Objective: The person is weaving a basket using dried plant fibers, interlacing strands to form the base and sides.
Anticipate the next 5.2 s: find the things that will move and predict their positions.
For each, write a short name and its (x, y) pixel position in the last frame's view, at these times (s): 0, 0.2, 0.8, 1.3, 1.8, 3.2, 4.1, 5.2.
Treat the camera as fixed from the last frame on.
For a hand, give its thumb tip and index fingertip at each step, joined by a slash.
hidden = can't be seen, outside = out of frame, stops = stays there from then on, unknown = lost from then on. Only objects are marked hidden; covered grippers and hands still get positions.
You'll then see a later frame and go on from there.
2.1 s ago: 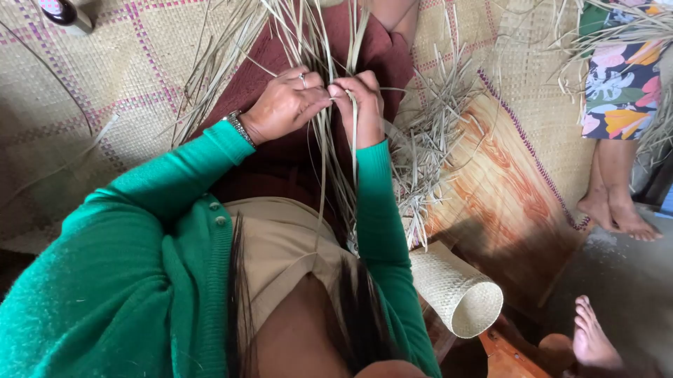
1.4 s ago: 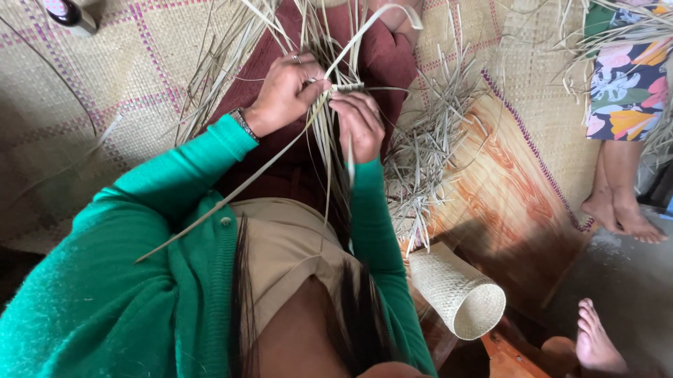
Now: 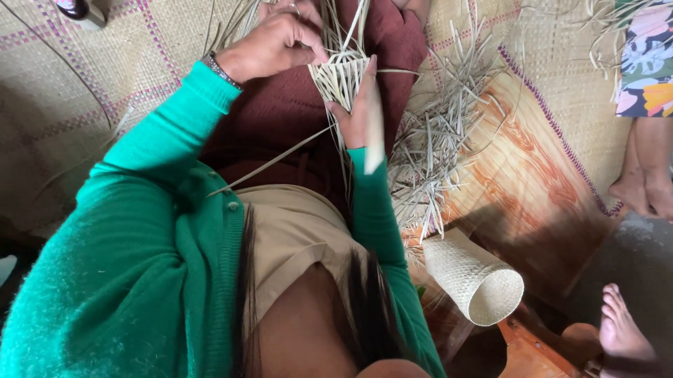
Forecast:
partly woven fiber basket base: (340, 67) (346, 63) (339, 60) (334, 16) (341, 39) (332, 47) (331, 46) (318, 56)
left hand: (318, 65)/(326, 64) (314, 60)/(330, 54) (326, 59)/(329, 55) (331, 7)/(324, 22) (336, 34)/(345, 20) (312, 36)/(315, 25) (325, 44)/(304, 40) (266, 106)/(260, 110)
right hand: (330, 108)/(373, 60) (334, 105)/(379, 58) (321, 113)/(366, 64) (354, 142)/(360, 103) (347, 90)/(393, 8) (316, 137)/(317, 118) (312, 139)/(317, 115) (363, 128)/(347, 87)

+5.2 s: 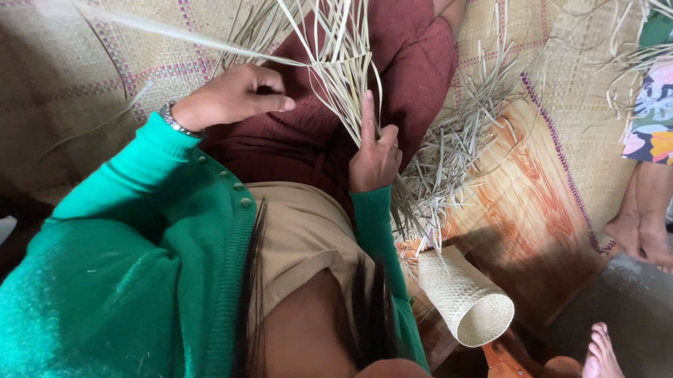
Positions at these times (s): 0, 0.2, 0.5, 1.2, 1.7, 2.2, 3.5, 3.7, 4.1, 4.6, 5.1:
partly woven fiber basket base: (343, 63) (336, 64) (335, 65) (338, 67) (335, 68) (329, 68) (332, 76) (323, 74) (329, 77) (326, 77) (328, 70)
left hand: (287, 106)/(280, 109) (296, 77)/(294, 47) (304, 51)/(309, 46) (326, 74)/(317, 56) (331, 74)/(307, 65) (348, 73)/(320, 31) (334, 68)/(333, 64) (335, 70)/(334, 65) (337, 74)/(342, 68) (337, 68)/(334, 73) (342, 81)/(349, 53)
right hand: (376, 139)/(368, 98) (371, 139)/(362, 99) (367, 139)/(361, 99) (362, 141)/(358, 101) (359, 138)/(356, 103) (360, 142)/(351, 103) (330, 120)/(343, 96) (332, 106)/(338, 96) (367, 95)/(363, 90) (445, 27)/outside (345, 86)/(362, 56)

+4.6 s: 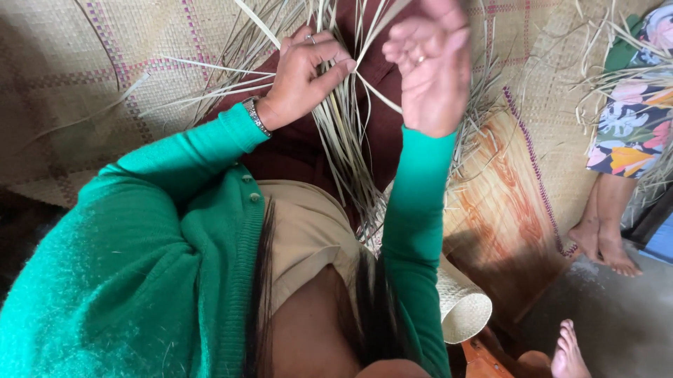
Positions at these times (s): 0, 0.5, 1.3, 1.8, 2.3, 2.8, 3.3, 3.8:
partly woven fiber basket base: (336, 76) (338, 69) (325, 67) (327, 67) (326, 67) (313, 89) (337, 113) (437, 107)
left hand: (348, 67)/(345, 73) (352, 81)/(362, 55) (311, 129)/(353, 51) (314, 125)/(353, 49) (300, 124)/(353, 45) (296, 49)/(361, 51) (294, 80)/(311, 71) outside/(561, 11)
right hand: (461, 37)/outside (352, 86)/(372, 59) (338, 77)/(352, 53) (331, 80)/(355, 51) (313, 91)/(359, 55) (343, 128)/(339, 88) (376, 170)/(384, 127) (393, 188)/(413, 175)

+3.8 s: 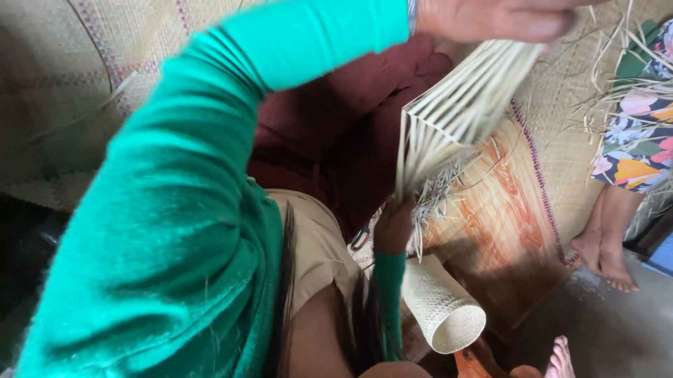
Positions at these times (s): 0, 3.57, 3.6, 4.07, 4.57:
partly woven fiber basket base: (433, 126) (412, 112) stops
single dried fiber strip: hidden hidden hidden (542, 71) (452, 87)
left hand: (554, 32)/(551, 44) outside outside (447, 60)/(453, 60) (433, 91)/(441, 94)
right hand: (390, 202)/(410, 190) (455, 169)/(474, 151) (465, 166)/(487, 148) (455, 67)/(467, 48) (457, 93)/(456, 91)

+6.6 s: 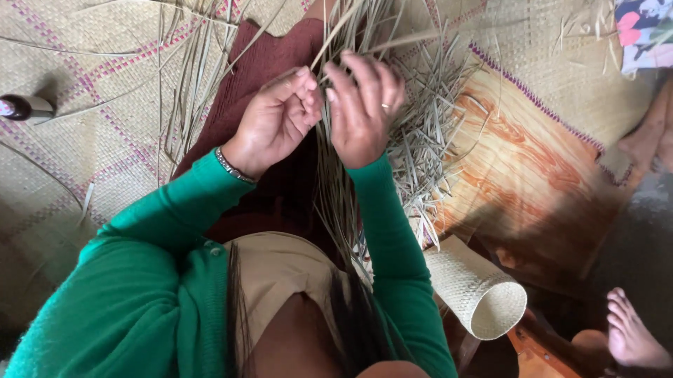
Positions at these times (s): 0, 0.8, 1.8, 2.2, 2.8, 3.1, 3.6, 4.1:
partly woven fiber basket base: (329, 131) (329, 131) (329, 131) (329, 131) (329, 131) (329, 131) (329, 131) (310, 94)
single dried fiber strip: (334, 34) (356, 118) (388, 100) (371, 115) (330, 57) (332, 90) (315, 44) (266, 61)
left hand: (302, 75)/(308, 80) (303, 147)/(304, 152) (340, 144)/(340, 155) (279, 165)/(276, 174) (277, 84)/(273, 84) (315, 88)/(321, 86) (266, 62)/(272, 64) (255, 76)/(263, 84)
right hand: (332, 85)/(328, 62) (397, 93)/(390, 90) (376, 112)/(358, 89) (449, 71)/(433, 60) unknown

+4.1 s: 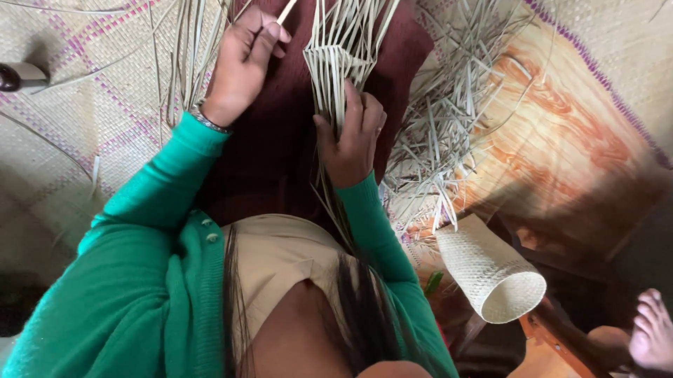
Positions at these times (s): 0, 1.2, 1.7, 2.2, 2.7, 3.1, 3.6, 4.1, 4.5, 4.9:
partly woven fiber basket base: (339, 55) (323, 67) (324, 68) (323, 65) (337, 49) (352, 44) (341, 43) (341, 48) stops
single dried fiber strip: (287, 11) (296, 16) (289, 17) (287, 17) (287, 15) (288, 13) (378, 40) (372, 41) (382, 46) (390, 47)
left hand: (275, 30)/(283, 39) (288, 39)/(295, 40) (284, 40)/(292, 39) (282, 38)/(291, 37) (249, 15)/(267, 19) (268, 62)/(279, 59) (300, 87)/(305, 77) (309, 85)/(314, 71) (314, 85)/(318, 68) (321, 83)/(324, 68)
right hand: (315, 116)/(347, 83) (293, 128)/(309, 85) (294, 127)/(330, 85) (301, 124)/(347, 77) (303, 129)/(370, 68) (343, 114)/(353, 74) (338, 117)/(347, 75) (334, 121)/(347, 77) stops

